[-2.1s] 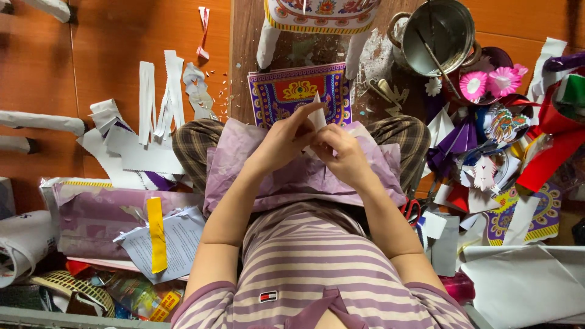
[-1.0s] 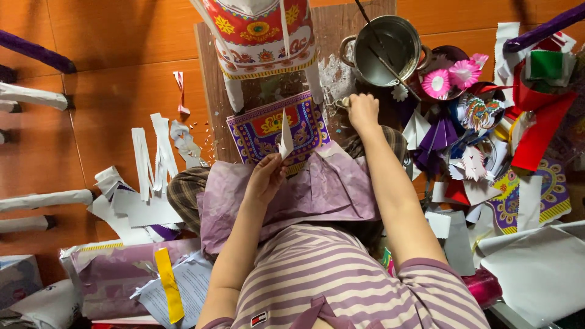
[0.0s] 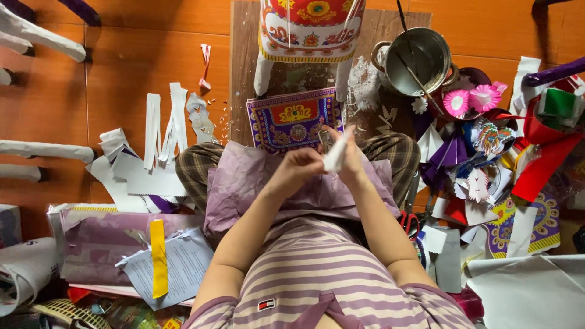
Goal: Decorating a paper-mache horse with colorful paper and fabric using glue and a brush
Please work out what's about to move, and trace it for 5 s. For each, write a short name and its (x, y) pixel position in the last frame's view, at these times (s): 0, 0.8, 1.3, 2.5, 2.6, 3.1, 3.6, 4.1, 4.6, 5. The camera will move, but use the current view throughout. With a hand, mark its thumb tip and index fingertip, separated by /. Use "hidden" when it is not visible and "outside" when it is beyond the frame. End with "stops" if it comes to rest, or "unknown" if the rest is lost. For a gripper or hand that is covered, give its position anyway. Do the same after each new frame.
folded white paper cone: (336, 153) (323, 130) (339, 140) (276, 112) (273, 108) stops
folded white paper cone: hidden hidden hidden (430, 136) (430, 139) (379, 127) (331, 157) (325, 139) (325, 141) (316, 142)
cream and metal stapler: (327, 140) (329, 151) (327, 154) hidden hidden hidden hidden (342, 170) (344, 172) (340, 169)
left hand: (323, 161)/(321, 158) (304, 147)/(303, 144) (313, 150)/(319, 137) (290, 148)/(285, 126) (295, 147)/(290, 129) (340, 149)/(346, 139) (318, 155)/(321, 152) (311, 140)/(309, 136) (309, 141)/(310, 140) (302, 135)/(306, 138)
right hand: (358, 125)/(323, 124) (321, 164)/(323, 139) (315, 155)/(320, 151) (431, 148)/(436, 145) (437, 149)/(439, 147) (394, 147)/(392, 144) (342, 153)/(346, 155) (330, 146)/(331, 139) (336, 140)/(341, 137) (337, 138)/(337, 136)

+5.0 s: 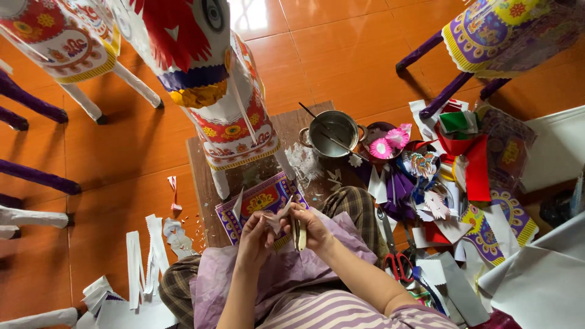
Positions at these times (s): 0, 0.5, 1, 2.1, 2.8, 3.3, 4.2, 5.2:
folded white paper cone: (276, 220) (277, 227) (270, 229) (272, 216) (257, 209) (250, 212) (251, 205) (271, 202)
cream and metal stapler: (300, 235) (299, 240) (294, 239) (287, 218) (383, 100) (354, 132) (297, 196) (265, 218)
left hand: (262, 218)/(266, 220) (271, 223)/(271, 217) (268, 233)/(269, 218) (277, 227)/(277, 229) (254, 226)/(258, 225) (249, 229)/(251, 226) (248, 220)/(249, 220) (253, 220)/(254, 211)
right hand: (292, 210)/(292, 209) (278, 227)/(279, 221) (277, 235)/(277, 232) (275, 223)/(274, 210) (364, 79)/(383, 53) (378, 44)/outside (304, 194)/(300, 189) (263, 226)/(266, 215)

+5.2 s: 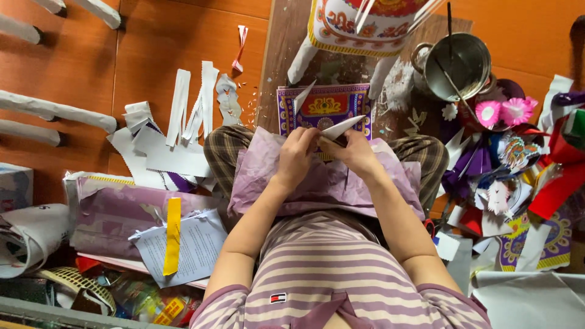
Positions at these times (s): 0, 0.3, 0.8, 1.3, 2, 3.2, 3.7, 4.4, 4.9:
folded white paper cone: (341, 128) (350, 142) (327, 130) (332, 145) (311, 132) (317, 139) (317, 140) (330, 149) (323, 153)
cream and metal stapler: (327, 143) (340, 153) (376, 116) (392, 111) stops
left hand: (314, 138)/(320, 130) (325, 152)/(335, 137) (319, 151)/(316, 142) (333, 163)/(331, 142) (304, 139)/(305, 133) (309, 146)/(311, 142) (308, 146)/(311, 143) (320, 149)/(323, 149) (314, 153)/(319, 153)
right hand: (319, 148)/(325, 137) (324, 147)/(331, 151) (371, 123)/(378, 115) (339, 134)/(336, 130) (402, 76)/(412, 67) (395, 100)/(408, 79) (577, 15)/outside (343, 157)/(330, 148) (345, 152)/(341, 153)

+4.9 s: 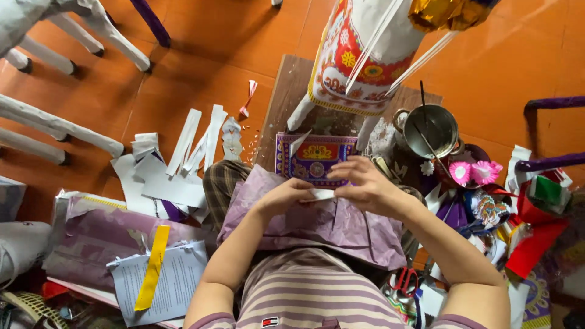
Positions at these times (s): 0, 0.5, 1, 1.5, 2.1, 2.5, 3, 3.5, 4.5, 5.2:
folded white paper cone: (320, 194) (279, 159) (309, 155) (311, 164) (320, 165) (340, 169) (335, 172) (341, 185) (337, 180) (325, 178)
left hand: (311, 194)/(316, 195) (273, 167)/(282, 164) (300, 174)/(303, 166) (306, 176)/(310, 167) (316, 179)/(318, 171) (334, 183)/(338, 174) (330, 189)/(335, 177) (333, 196)/(339, 187) (329, 191)/(333, 186) (319, 190)/(322, 181)
right hand: (340, 193)/(336, 193) (385, 179)/(382, 172) (447, 198)/(444, 191) (426, 169)/(419, 166) (427, 178)/(431, 174) (398, 173)/(401, 172) (358, 189)/(368, 158) (346, 187)/(358, 158) (348, 183)/(370, 153) (391, 179)/(411, 156)

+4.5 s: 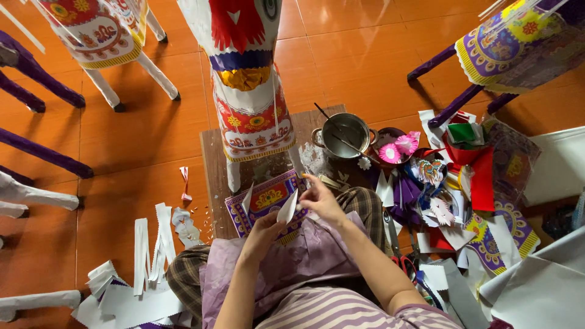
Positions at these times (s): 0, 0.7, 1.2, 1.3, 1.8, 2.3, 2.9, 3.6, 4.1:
folded white paper cone: (288, 208) (278, 212) stops
left hand: (286, 222)/(288, 215) (276, 226)/(278, 216) (276, 224)/(277, 215) stops
right hand: (300, 206)/(304, 172) (342, 183)/(346, 157) (338, 179)/(339, 155) (335, 179)/(337, 155) (313, 182)/(316, 158) (310, 184)/(311, 161) (306, 186)/(306, 162) (305, 186)/(305, 163) (303, 187)/(303, 165)

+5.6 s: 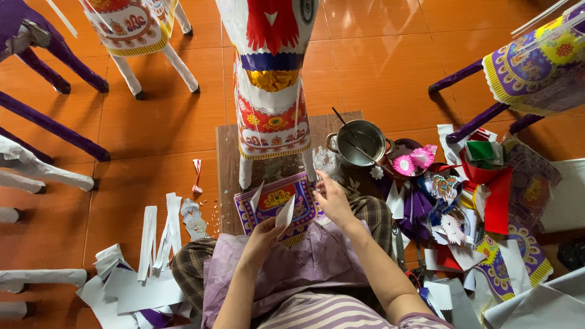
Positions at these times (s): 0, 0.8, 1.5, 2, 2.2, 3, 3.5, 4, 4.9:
folded white paper cone: (285, 213) (285, 213) (281, 196) (284, 196) (288, 195) (296, 190) (303, 186) (298, 184) (296, 187)
left hand: (286, 224)/(287, 217) (284, 224)/(286, 216) (285, 210)/(284, 200) (288, 211)/(287, 199) (289, 211)/(288, 200) (299, 208)/(295, 196) (302, 202)/(301, 191) (294, 196)/(293, 200) (294, 195)/(295, 201)
right hand: (315, 193)/(315, 171) (313, 194)/(314, 173) (307, 196)/(308, 192) (305, 198)/(306, 196) (302, 202)/(303, 199) (315, 193)/(316, 190) (301, 196)/(301, 193) stops

